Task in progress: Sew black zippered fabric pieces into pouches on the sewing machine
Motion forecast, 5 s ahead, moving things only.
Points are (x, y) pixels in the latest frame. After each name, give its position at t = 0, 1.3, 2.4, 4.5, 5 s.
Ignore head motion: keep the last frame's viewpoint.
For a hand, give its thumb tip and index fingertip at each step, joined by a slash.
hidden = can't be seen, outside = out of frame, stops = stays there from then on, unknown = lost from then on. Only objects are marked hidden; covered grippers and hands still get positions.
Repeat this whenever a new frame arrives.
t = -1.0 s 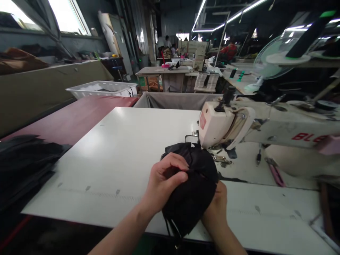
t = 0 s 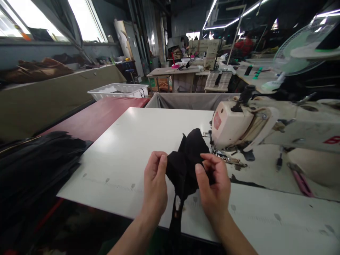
black zippered fabric pouch: (186, 164) (205, 172) (189, 172) (190, 143) (174, 135)
left hand: (167, 155)/(170, 162) (188, 175)/(195, 180) (210, 160)/(207, 160) unknown
right hand: (199, 168)/(200, 161) (218, 169)/(212, 172) (217, 190)/(210, 176) (223, 183)/(211, 166) (223, 184)/(213, 167)

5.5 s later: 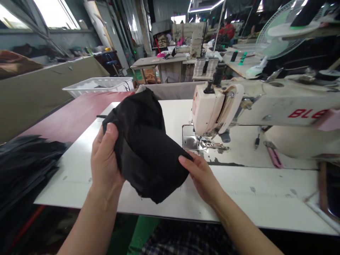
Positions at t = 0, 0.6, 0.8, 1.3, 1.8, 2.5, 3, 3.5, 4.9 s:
black zippered fabric pouch: (146, 145) (178, 151) (178, 151) (185, 151) (184, 159) (172, 159) (174, 163) (179, 169) (171, 179)
left hand: (117, 123)/(124, 119) (177, 156)/(184, 136) (177, 148)/(188, 132) (188, 149)/(186, 155) (182, 150)/(182, 152) (151, 151)/(157, 151) (159, 159)/(163, 161) (171, 166)/(170, 170) (163, 165)/(164, 170)
right hand: (179, 157)/(174, 158) (191, 157)/(185, 150) (185, 165)/(183, 154) (190, 162)/(189, 165) (189, 164)/(183, 164) (195, 159)/(190, 152) (196, 160)/(191, 163) (197, 158)/(190, 169) (181, 172)/(181, 175)

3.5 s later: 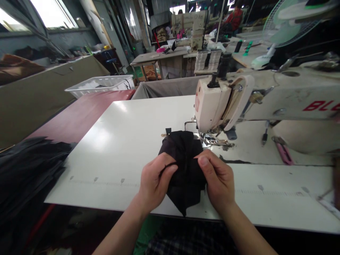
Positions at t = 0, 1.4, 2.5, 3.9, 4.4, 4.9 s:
black zippered fabric pouch: (183, 169) (175, 179) (174, 159) (176, 141) (178, 171) (160, 205)
left hand: (174, 167)/(174, 171) (166, 165)/(167, 169) unknown
right hand: (202, 157)/(195, 169) (185, 172)/(185, 174) (206, 172)/(199, 158) (208, 166)/(199, 150) (210, 163)/(201, 156) (192, 173)/(186, 160)

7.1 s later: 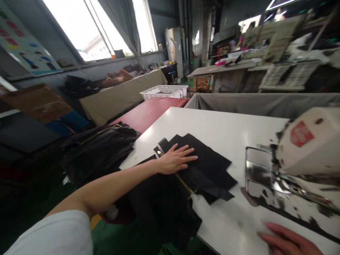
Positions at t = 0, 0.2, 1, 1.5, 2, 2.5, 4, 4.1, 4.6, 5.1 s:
flat black zippered fabric piece with white label: (178, 181) (191, 178) (211, 216) (223, 217) (236, 222) (232, 221) (226, 215) (226, 215) (224, 216) (219, 190)
left hand: (188, 163)/(194, 156) (203, 162)/(206, 153) (208, 172)/(218, 177) (221, 179)/(243, 190) (271, 199)/(265, 201) (269, 196)/(265, 201) (262, 201)/(253, 199) (260, 196)/(252, 195) (260, 194)/(250, 193) (269, 190)/(263, 188)

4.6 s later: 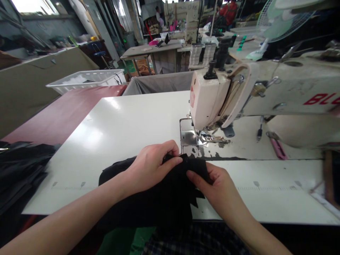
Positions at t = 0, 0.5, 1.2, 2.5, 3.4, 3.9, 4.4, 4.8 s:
flat black zippered fabric piece with white label: (154, 195) (160, 169) (162, 167) (164, 158) (166, 154) (164, 145) (165, 148) (164, 149)
left hand: (179, 159)/(174, 161) (193, 149)/(190, 149) (193, 146)/(192, 145) (195, 137)/(195, 136) unknown
right hand: (187, 172)/(183, 169) (197, 161)/(197, 161) (204, 169)/(196, 153) (203, 158)/(197, 144) (204, 157)/(197, 143) (222, 153)/(214, 146) (218, 160)/(210, 157) (202, 175)/(194, 164)

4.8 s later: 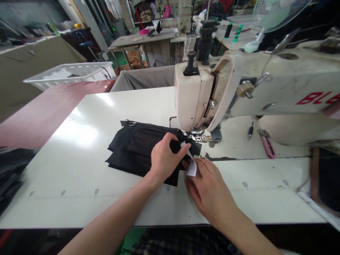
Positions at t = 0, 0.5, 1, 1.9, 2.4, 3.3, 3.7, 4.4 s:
left hand: (182, 143)/(176, 143) (191, 157)/(187, 160) (190, 162)/(194, 162) (191, 168)/(194, 158) (180, 163)/(190, 153) (182, 164)/(189, 151) (182, 161)/(190, 145) (190, 162)/(187, 158)
right hand: (190, 178)/(182, 167) (189, 179)/(183, 166) (194, 183)/(185, 170) (204, 170)/(202, 155) (192, 164)/(191, 148) (185, 162)/(187, 146) (187, 161)/(187, 145) (208, 166)/(202, 151)

